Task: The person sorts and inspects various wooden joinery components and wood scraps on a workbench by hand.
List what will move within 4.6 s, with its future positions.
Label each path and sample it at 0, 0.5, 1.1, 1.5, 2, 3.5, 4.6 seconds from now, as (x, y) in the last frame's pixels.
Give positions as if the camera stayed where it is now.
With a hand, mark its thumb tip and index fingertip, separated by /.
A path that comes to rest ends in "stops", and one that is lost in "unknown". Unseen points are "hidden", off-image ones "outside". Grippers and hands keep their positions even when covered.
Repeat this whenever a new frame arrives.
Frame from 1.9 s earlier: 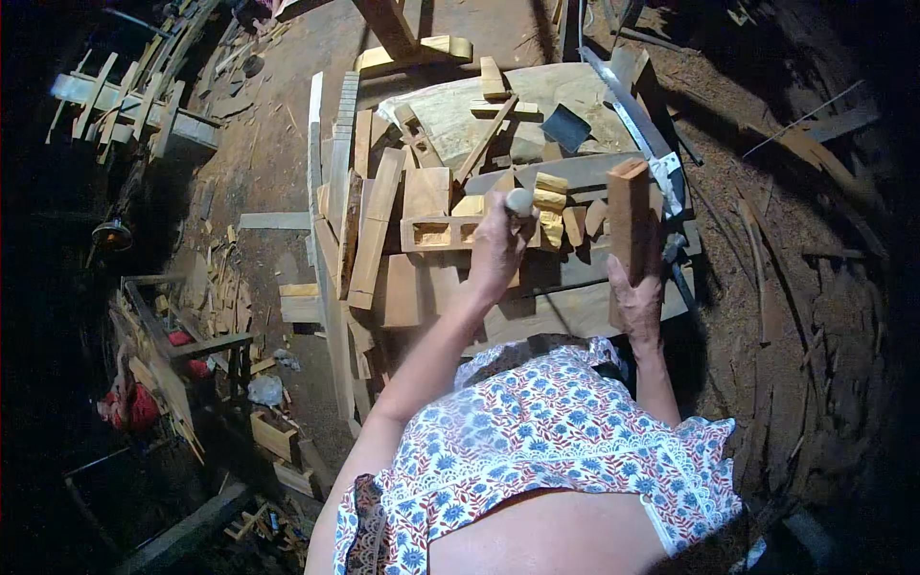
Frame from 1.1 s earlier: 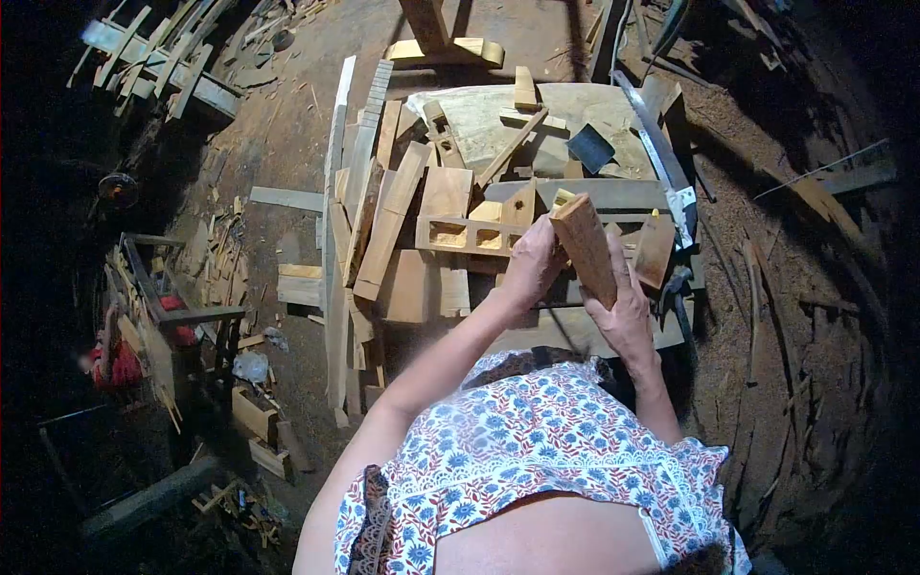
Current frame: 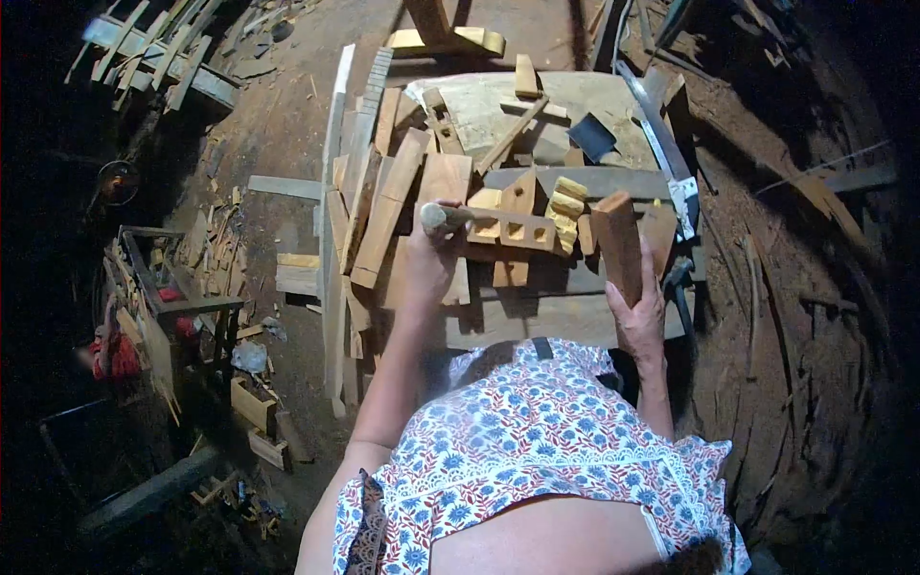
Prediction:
chisel with round wooden handle: (443, 217) (491, 238) (521, 244) (547, 246) (547, 254) (528, 254) (478, 247)
long brown wooden mallet block: (620, 250) (617, 248) (617, 248) (625, 264) (604, 286) (565, 323) (613, 285)
left hand: (469, 227)/(461, 207) (511, 250)/(505, 224) (523, 262)/(527, 227) (538, 264)/(544, 227) (531, 271)/(544, 233) (546, 299)/(556, 274) (503, 254)/(487, 234)
right hand: (609, 289)/(645, 238) (605, 287)/(643, 233) (605, 287)/(642, 235) (604, 302)/(649, 251) (585, 322)/(628, 271) (577, 357)/(586, 310) (604, 319)/(638, 275)

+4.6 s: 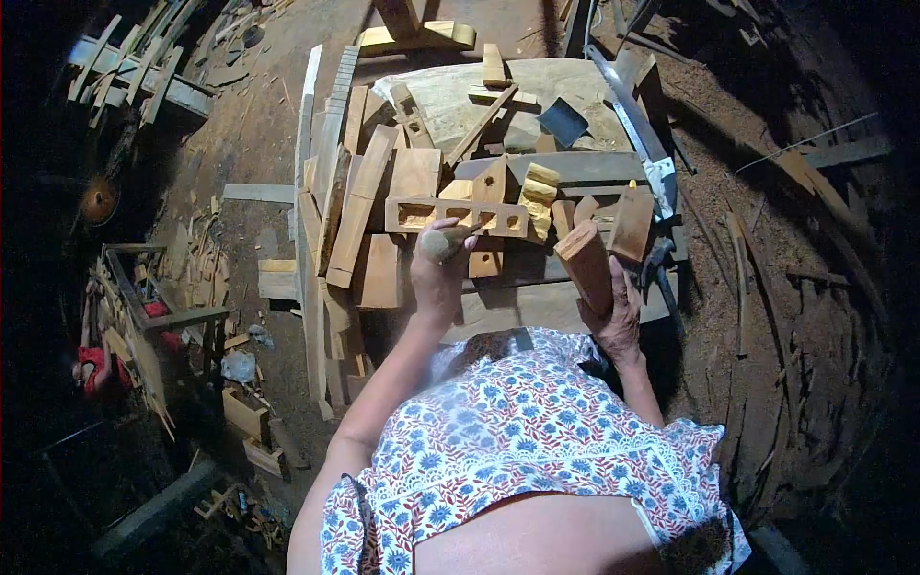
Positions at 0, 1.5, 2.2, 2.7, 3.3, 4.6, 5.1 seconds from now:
chisel with round wooden handle: (446, 239) hidden (397, 227) (413, 225) (443, 205) (431, 223) (440, 220)
long brown wooden mallet block: (588, 269) (466, 204) (601, 200) (600, 211) (506, 146) (583, 171) (567, 166)
left hand: (472, 244)/(454, 225) (494, 214)/(462, 198) (433, 236)/(420, 225) (442, 228)/(435, 221) (468, 213)/(439, 205) (461, 226)/(443, 212) (467, 223)/(445, 215)
right hand: (581, 304)/(612, 257) (532, 220)/(484, 180) (591, 237)/(615, 170) (591, 246)/(618, 182) (548, 199)/(539, 111) (583, 223)/(610, 155) (571, 217)/(592, 143)

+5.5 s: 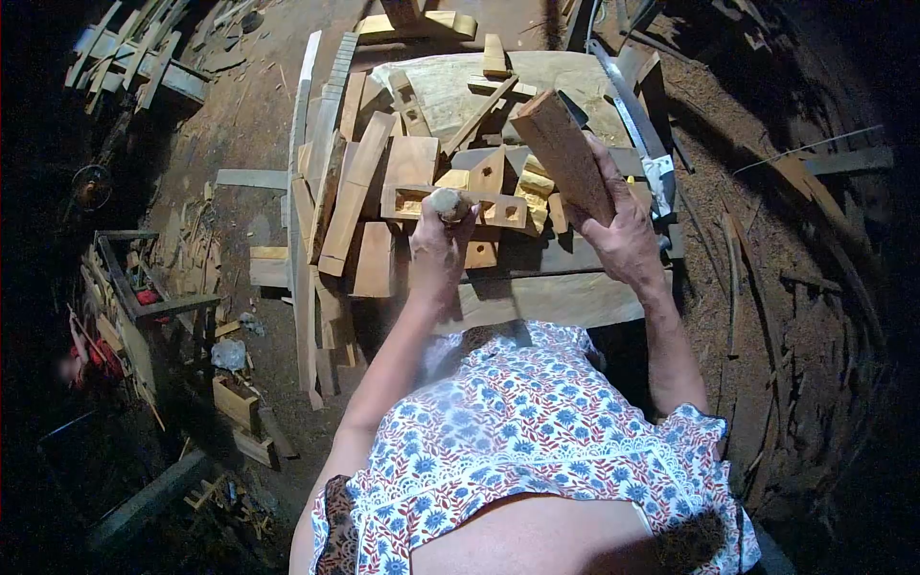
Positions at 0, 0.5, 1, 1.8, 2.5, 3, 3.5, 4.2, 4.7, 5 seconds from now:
chisel with round wooden handle: (450, 206) (433, 199) (419, 194) (424, 208) (418, 220) (413, 229) (492, 225) (519, 236) (537, 244) (544, 237)
long brown wooden mallet block: (566, 158) (453, 190) (486, 134) (570, 165) (490, 215) (612, 188) (628, 208) (558, 240) (651, 234) (651, 233)
left hand: (474, 212)/(451, 201) (475, 217)/(458, 195) (444, 200)/(422, 191) (457, 214)/(446, 207) (478, 231)/(473, 209) (447, 231)/(436, 220) (503, 230)/(493, 204) (528, 234)/(524, 205) (533, 254)/(535, 231) (540, 248)/(540, 220)
right hand: (581, 220)/(595, 135) (491, 230)/(451, 161) (518, 198)/(504, 110) (582, 223)/(597, 142) (538, 261)/(505, 191) (599, 222)/(636, 162) (602, 244)/(650, 187) (561, 283)/(581, 225) (623, 253)/(654, 229) (623, 254)/(647, 234)

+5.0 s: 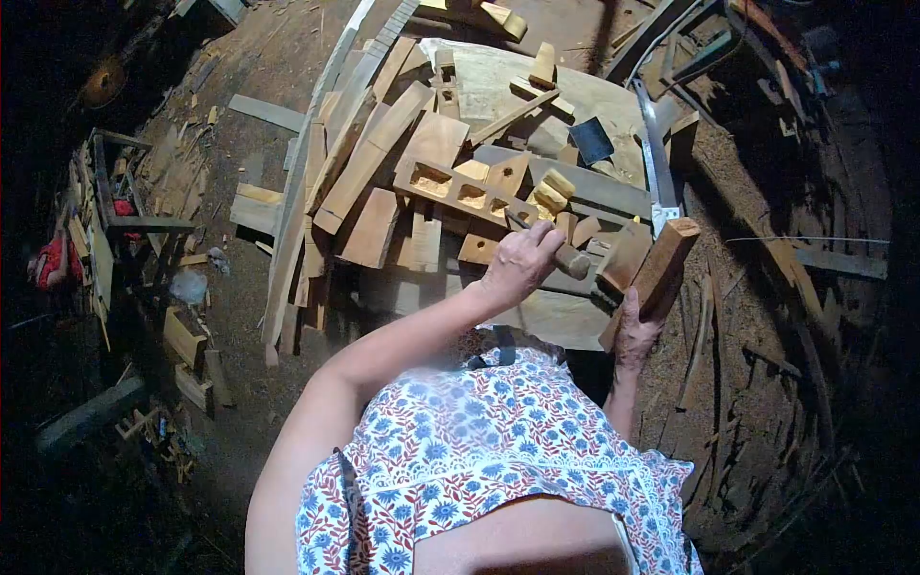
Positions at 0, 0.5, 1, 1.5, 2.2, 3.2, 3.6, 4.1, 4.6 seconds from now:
chisel with round wooden handle: (556, 252) (570, 232) (552, 253) (445, 188) (528, 208) (406, 177) (421, 178) (455, 160) hidden
long brown wooden mallet block: (657, 276) (615, 270) (632, 271) (629, 264) (578, 249) (627, 260) (627, 261) (548, 146) (453, 162)
left hand: (548, 261)/(559, 234) (551, 247)/(563, 222) (545, 261)/(557, 239) (470, 199)/(467, 185) (519, 226)/(521, 188) (434, 190)/(431, 170) (445, 184)/(445, 175) (467, 186)/(469, 167) (454, 190)/(450, 175)
right hand: (628, 289)/(652, 276) (581, 296)/(632, 268) (601, 289)/(645, 264) (601, 288)/(647, 266) (542, 284)/(600, 236) (600, 278)/(640, 259) (599, 280)/(641, 257) (550, 213)/(594, 132) (478, 204)/(457, 131)

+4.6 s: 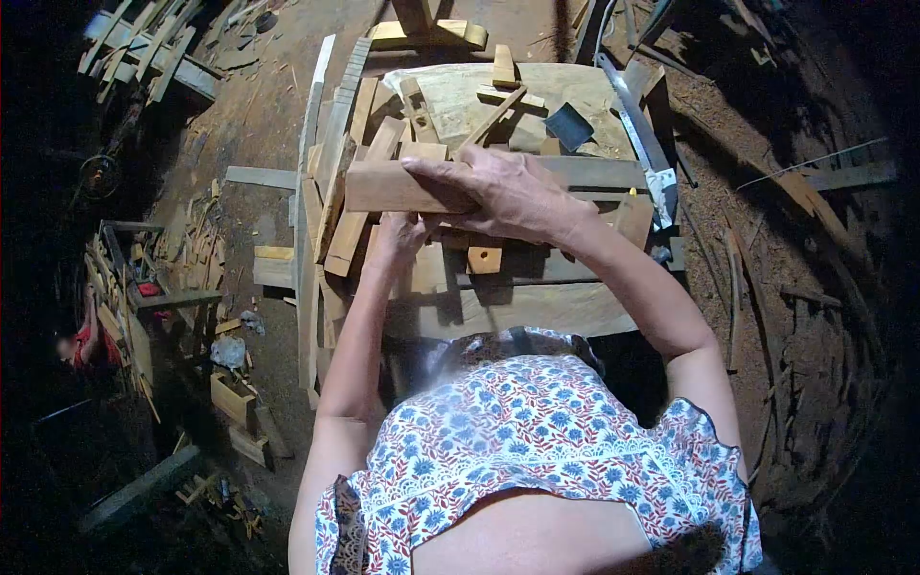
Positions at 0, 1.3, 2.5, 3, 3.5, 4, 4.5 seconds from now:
chisel with round wooden handle: hidden hidden (440, 202) (469, 238) (496, 271) (457, 222) (507, 228)
long brown wooden mallet block: (414, 188) (441, 186) (588, 199) (520, 211) (622, 229) (615, 227) (605, 235)
left hand: (437, 211)/(431, 197) (456, 217)/(441, 194) (455, 224)/(460, 203) (486, 228)/(489, 198) (490, 283)/(503, 256) (469, 235)/(466, 206) (493, 245)/(497, 209)
right hand: (449, 219)/(407, 160) (484, 230)/(452, 160) (576, 239)/(611, 184) (530, 265)/(552, 196) (595, 258)/(623, 232) (588, 265)/(630, 224) (561, 278)/(610, 222)

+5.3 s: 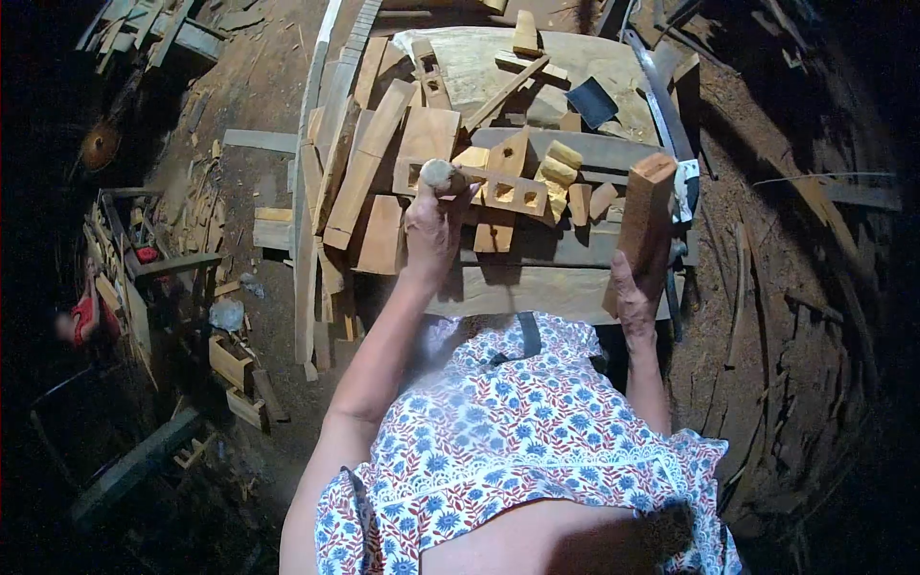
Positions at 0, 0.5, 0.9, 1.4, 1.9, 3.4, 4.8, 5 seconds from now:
chisel with round wooden handle: (444, 178) (480, 183) (509, 187) (365, 174) (382, 168) (334, 128) (465, 178) (476, 186)
long brown wooden mallet block: (644, 223) (534, 179) (554, 177) (633, 213) (621, 213) (374, 113) (530, 191) (604, 204)
left hand: (469, 192)/(459, 172) (507, 188)/(495, 162) (507, 198)/(499, 174) (389, 180)/(374, 166) (400, 178)/(389, 161) (352, 135)/(340, 132) (477, 200)/(479, 171) (480, 198)/(478, 178)
right hand: (606, 256)/(649, 218) (558, 239)/(574, 163) (553, 221)/(585, 153) (608, 236)/(653, 205) (595, 239)/(643, 201) (383, 155)/(388, 69) (505, 222)/(553, 172) (534, 230)/(594, 197)

